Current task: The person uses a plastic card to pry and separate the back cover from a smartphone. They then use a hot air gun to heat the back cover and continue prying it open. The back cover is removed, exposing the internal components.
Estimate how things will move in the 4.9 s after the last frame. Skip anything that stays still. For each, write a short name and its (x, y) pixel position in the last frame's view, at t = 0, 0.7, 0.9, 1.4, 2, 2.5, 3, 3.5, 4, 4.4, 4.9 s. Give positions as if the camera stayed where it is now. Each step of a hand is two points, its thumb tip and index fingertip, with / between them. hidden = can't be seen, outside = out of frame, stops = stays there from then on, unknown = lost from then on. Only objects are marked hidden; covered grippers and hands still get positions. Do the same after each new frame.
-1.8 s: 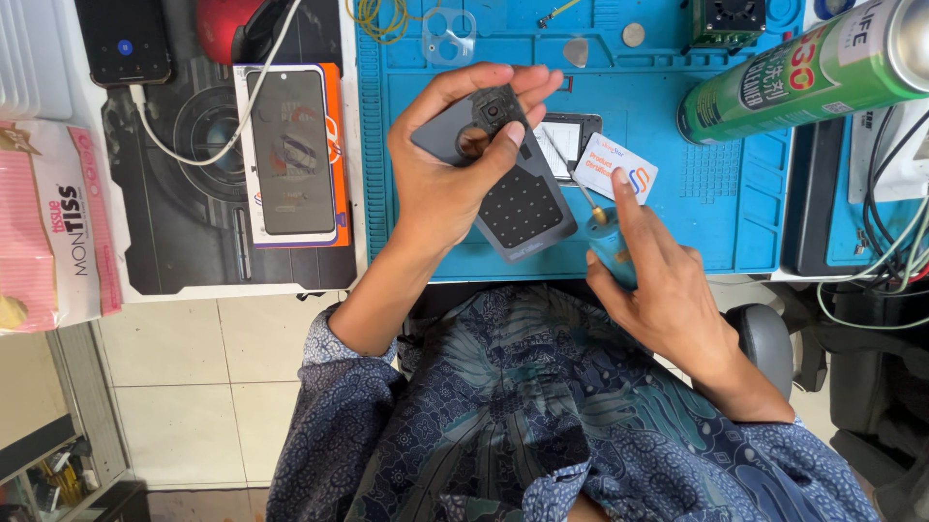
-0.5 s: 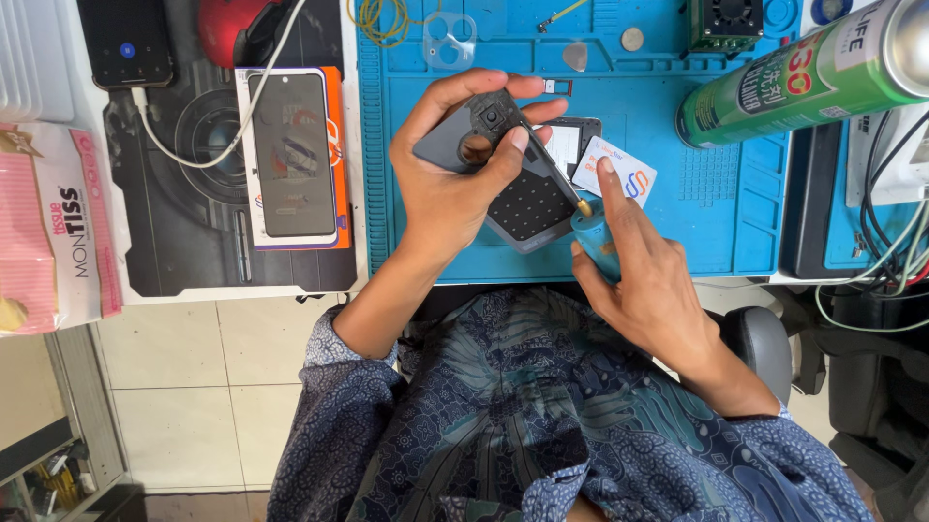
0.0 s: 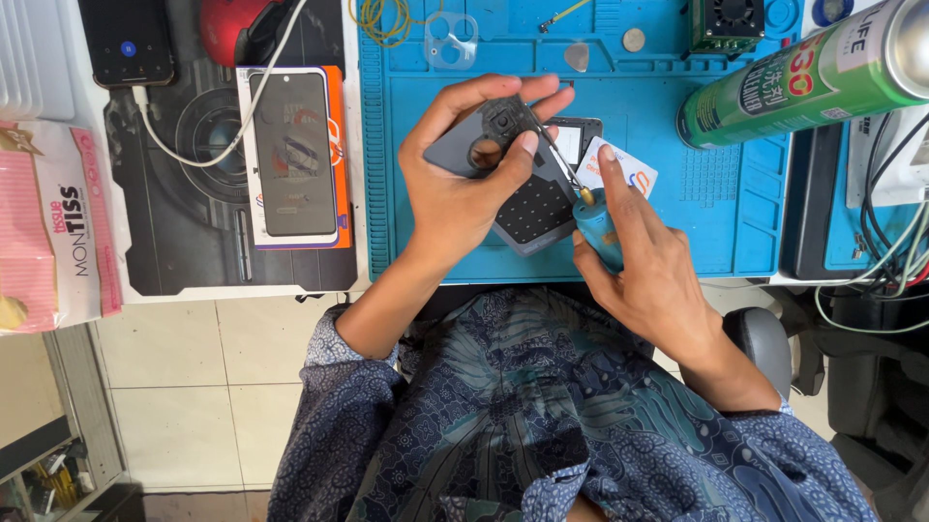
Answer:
grey phone back cover: (509, 174) (513, 182) (511, 184) (499, 204) (492, 223) (489, 234) (485, 236) (475, 238) (486, 240) (510, 256) (513, 234)
blue rotary tool with metal rod: (598, 232) (608, 218) (615, 212) (630, 196) (643, 197) (671, 195) (644, 204) (657, 205) (638, 203) (679, 163) (635, 201)
left hand: (526, 133)/(516, 91) (540, 137)/(542, 83) (536, 133)/(549, 85) (541, 150)/(560, 118) (545, 183)/(571, 154) (547, 196)/(578, 159) (541, 198)/(563, 179) (535, 203)/(557, 192) (540, 200)/(565, 189) (563, 207)/(595, 184) (560, 180)/(584, 148)
right hand: (583, 242)/(612, 152) (589, 228)/(614, 132) (592, 221)/(617, 126) (610, 207)/(618, 115) (630, 214)/(611, 137) (652, 206)/(644, 126) (637, 221)/(610, 152) (642, 219)/(621, 150) (630, 222)/(602, 153) (650, 168)/(671, 77) (619, 215)/(606, 138)

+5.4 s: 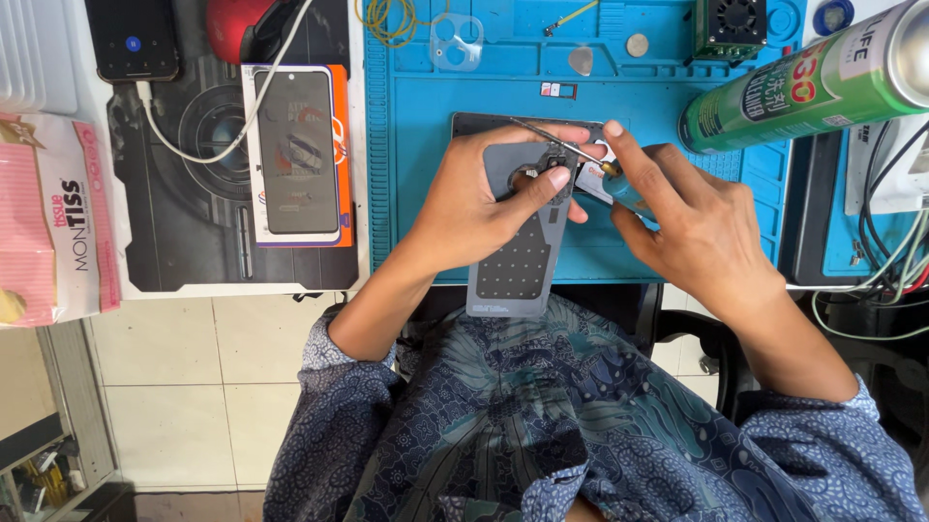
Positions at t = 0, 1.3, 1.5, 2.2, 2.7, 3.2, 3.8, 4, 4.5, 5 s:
grey phone back cover: (523, 229) (522, 215) (506, 219) (494, 226) (487, 230) (482, 231) (451, 192) (435, 183) (438, 221) (438, 221)
blue rotary tool with metal rod: (637, 194) (637, 195) (641, 197) (641, 197) (636, 195) (696, 177) (674, 174) (683, 174) (691, 258) (681, 304)
left hand: (562, 172)/(584, 132) (562, 165)/(581, 122) (552, 173)/(574, 140) (545, 178)/(568, 157) (539, 184)/(564, 163) (538, 191)/(568, 169) (503, 172)/(473, 105) (486, 155)/(443, 92) (560, 223)/(554, 216) (554, 327)/(566, 287)
right hand: (622, 207)/(614, 124) (621, 207)/(615, 124) (627, 212)/(613, 130) (625, 213)/(607, 135) (626, 214)/(602, 135) (664, 184)/(664, 95) (643, 196)/(650, 106) (650, 196)/(665, 103) (653, 289)/(613, 226) (657, 338)/(601, 269)

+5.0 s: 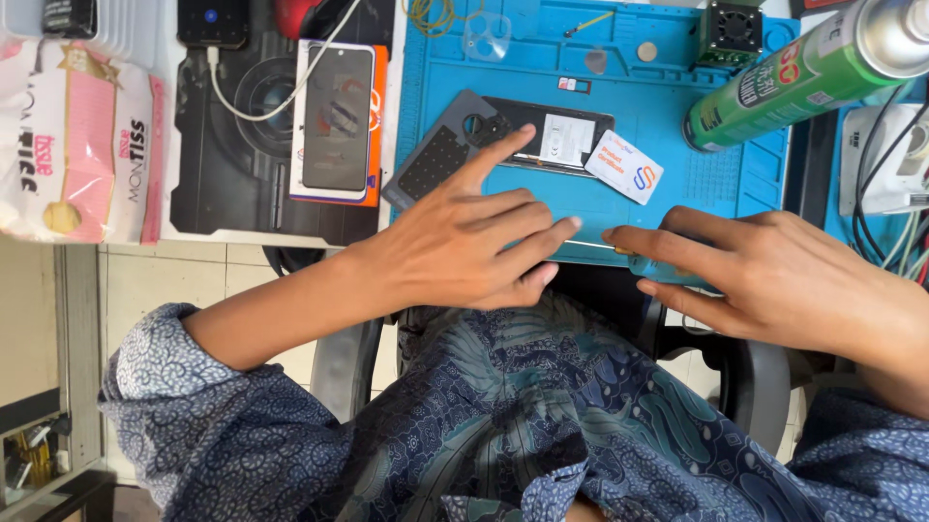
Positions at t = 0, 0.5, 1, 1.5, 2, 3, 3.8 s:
blue rotary tool with metal rod: (671, 262) (634, 276) (655, 262) (677, 235) (648, 244) (677, 244) (650, 293)
left hand: (551, 269)/(564, 228) (520, 295)/(500, 275) (497, 270)/(499, 251) (532, 228)/(556, 206) (518, 257)/(489, 235) (519, 235)/(560, 205) (519, 294)/(492, 277)
right hand: (647, 298)/(598, 228) (630, 317)/(566, 250) (665, 299)/(589, 235) (672, 274)/(608, 203) (662, 288)/(592, 220) (657, 277)/(609, 214) (626, 326)/(611, 280)

